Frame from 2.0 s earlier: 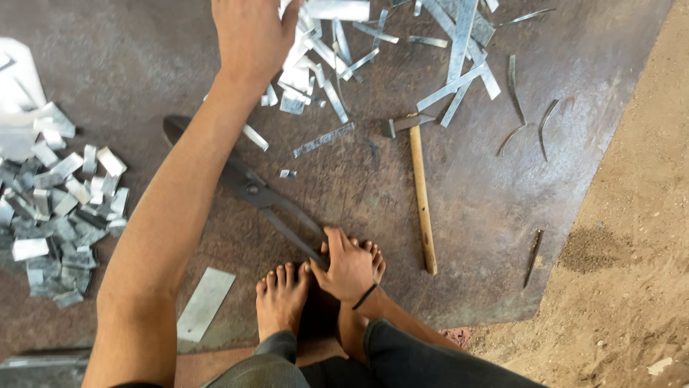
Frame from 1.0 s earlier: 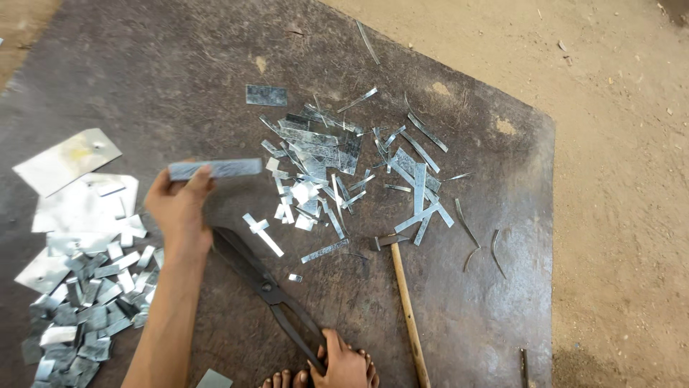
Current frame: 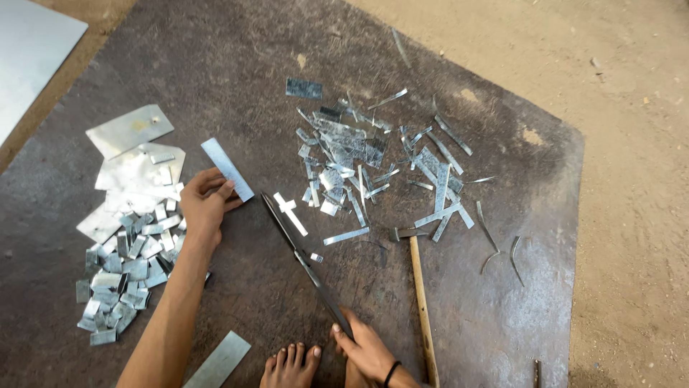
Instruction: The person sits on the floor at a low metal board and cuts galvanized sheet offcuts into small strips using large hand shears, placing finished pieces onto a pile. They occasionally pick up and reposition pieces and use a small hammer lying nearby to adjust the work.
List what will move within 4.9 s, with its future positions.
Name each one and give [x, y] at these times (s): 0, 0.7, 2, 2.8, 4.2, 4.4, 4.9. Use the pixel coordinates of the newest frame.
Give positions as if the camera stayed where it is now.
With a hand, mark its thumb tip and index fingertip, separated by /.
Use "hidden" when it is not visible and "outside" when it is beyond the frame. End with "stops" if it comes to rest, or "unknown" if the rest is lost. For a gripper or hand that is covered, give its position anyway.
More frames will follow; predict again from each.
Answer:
large metal hand shears: [301, 259] [304, 267] [304, 266] [311, 272] [299, 268] stops
galvanized metal strip: [227, 169] [261, 200] [267, 213] [287, 234] [264, 216] [292, 247] [315, 272]
left hand: [230, 183]/[224, 173] [261, 205]/[259, 196] [255, 202]/[260, 204] [282, 225]/[279, 230] [246, 214]/[245, 215] [279, 248]/[277, 251] [300, 270]/[289, 275]
right hand: [334, 327]/[337, 309] [340, 334]/[331, 323] [331, 325]/[343, 335] [334, 327]/[336, 322] [328, 326]/[339, 302] [338, 288]/[344, 266] [340, 293]/[338, 288]

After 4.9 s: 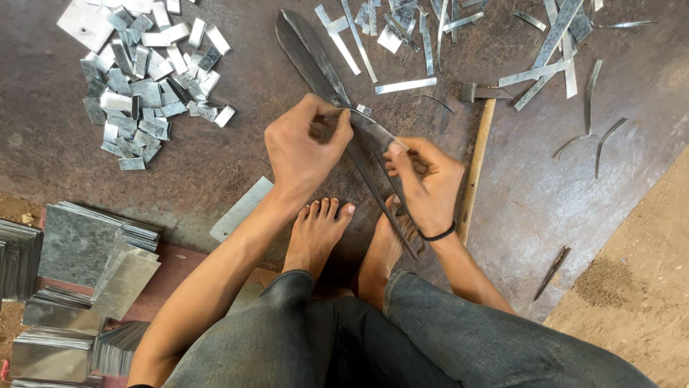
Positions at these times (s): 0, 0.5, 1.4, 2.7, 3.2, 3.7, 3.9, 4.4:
galvanized metal strip: [364, 119] [373, 131] [324, 72] [321, 39] hidden hidden hidden hidden
galvanized metal strip: [557, 32] [557, 32] [557, 32] [557, 32] [557, 32] [571, 23] [570, 17] [549, 15]
left hand: [345, 114]/[332, 118] [334, 107]/[360, 125] [302, 83]/[305, 76] [313, 33]/[311, 33] unknown
right hand: [392, 149]/[389, 143] [395, 139]/[388, 142] [372, 175]/[385, 151] [374, 182]/[381, 185] [392, 172]/[403, 167] [536, 58]/[554, 55] [537, 53]/[547, 49] [541, 39]/[560, 32]

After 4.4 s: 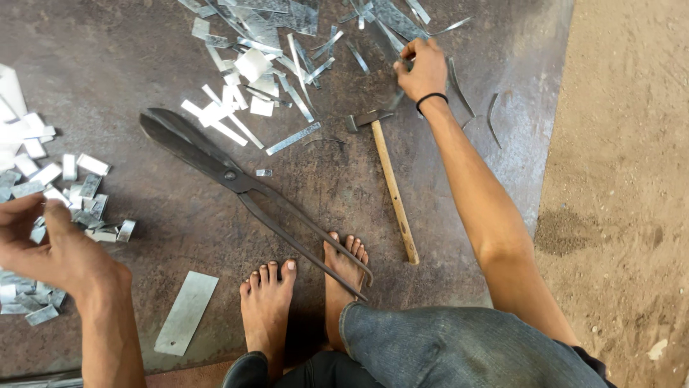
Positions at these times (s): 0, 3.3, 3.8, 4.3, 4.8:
galvanized metal strip: [385, 43] hidden [213, 146] [217, 150] [222, 153]
right hand: [394, 60]/[404, 50] [305, 235]/[315, 233] [303, 233]/[307, 233] [303, 226]/[311, 231] [301, 220]/[312, 221]

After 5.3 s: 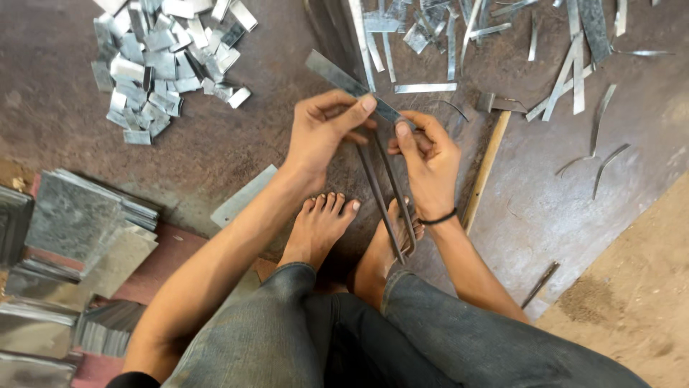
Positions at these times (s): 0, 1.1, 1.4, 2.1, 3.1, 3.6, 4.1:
large metal hand shears: [362, 121] [362, 121] [362, 121] [356, 89] [364, 110] [351, 105] [353, 99]
galvanized metal strip: [355, 89] [361, 125] [361, 135] outside hidden hidden hidden
left hand: [362, 98]/[364, 100] [326, 85]/[352, 118] [338, 103]/[346, 132] outside/[270, 1] [325, 24]/[321, 32] unknown
right hand: [400, 133]/[403, 118] [393, 141]/[390, 139] [385, 147]/[381, 145] [373, 189]/[379, 173] [372, 188]/[382, 194] [359, 197]/[382, 188] [378, 174]/[418, 136]

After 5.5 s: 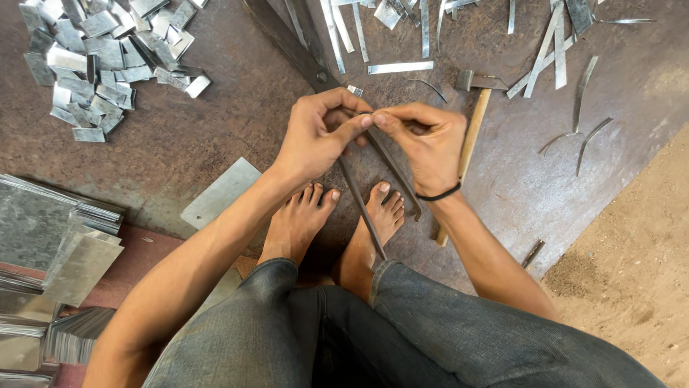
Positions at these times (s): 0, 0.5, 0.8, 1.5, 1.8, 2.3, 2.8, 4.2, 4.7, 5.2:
large metal hand shears: [324, 82] [324, 82] [324, 82] [324, 82] [324, 82] [324, 82] [324, 82] [334, 99] [315, 99] [313, 98]
narrow galvanized metal strip: [543, 52] [543, 52] [554, 30] [417, 68] [402, 98] [395, 107] [374, 130] hidden hidden hidden
left hand: [370, 121]/[371, 115] [112, 65]/[107, 64] [90, 39]/[95, 57] [364, 99]/[365, 95] [345, 96]/[342, 92] [341, 102]/[337, 98] [336, 106]/[334, 124] [279, 22]/[279, 26] unknown
right hand: [378, 120]/[380, 112] [466, 60]/[479, 44] [536, 44]/[561, 35] [401, 84]/[415, 69] [387, 100]/[381, 89] [377, 109]/[375, 95] [362, 132]/[354, 117] [354, 171]/[363, 147] [336, 179]/[358, 144] [345, 161]/[380, 116]

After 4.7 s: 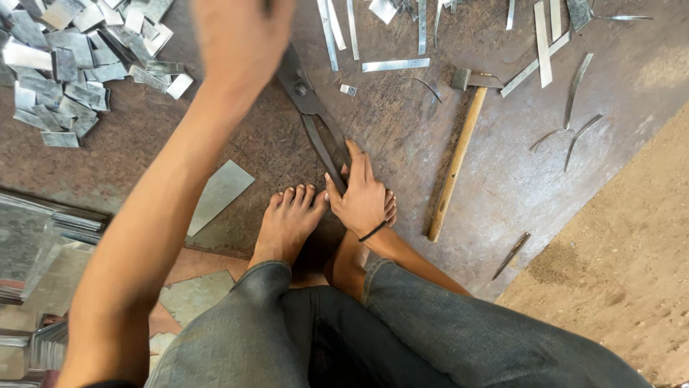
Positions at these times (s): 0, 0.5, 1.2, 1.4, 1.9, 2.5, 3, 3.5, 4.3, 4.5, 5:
narrow galvanized metal strip: [535, 65] [535, 65] [535, 65] [535, 65] [536, 57] [538, 51] [387, 88] [332, 112] [340, 133] [332, 129] hidden
right hand: [328, 177]/[350, 141] [337, 161]/[373, 116] [358, 153]/[364, 94] [352, 149]/[366, 106] [357, 120]/[358, 109] [506, 85]/[536, 75] [401, 139]/[403, 118] [375, 140]/[371, 123] [357, 150]/[351, 134] [355, 146]/[348, 133] [340, 191]/[343, 172]

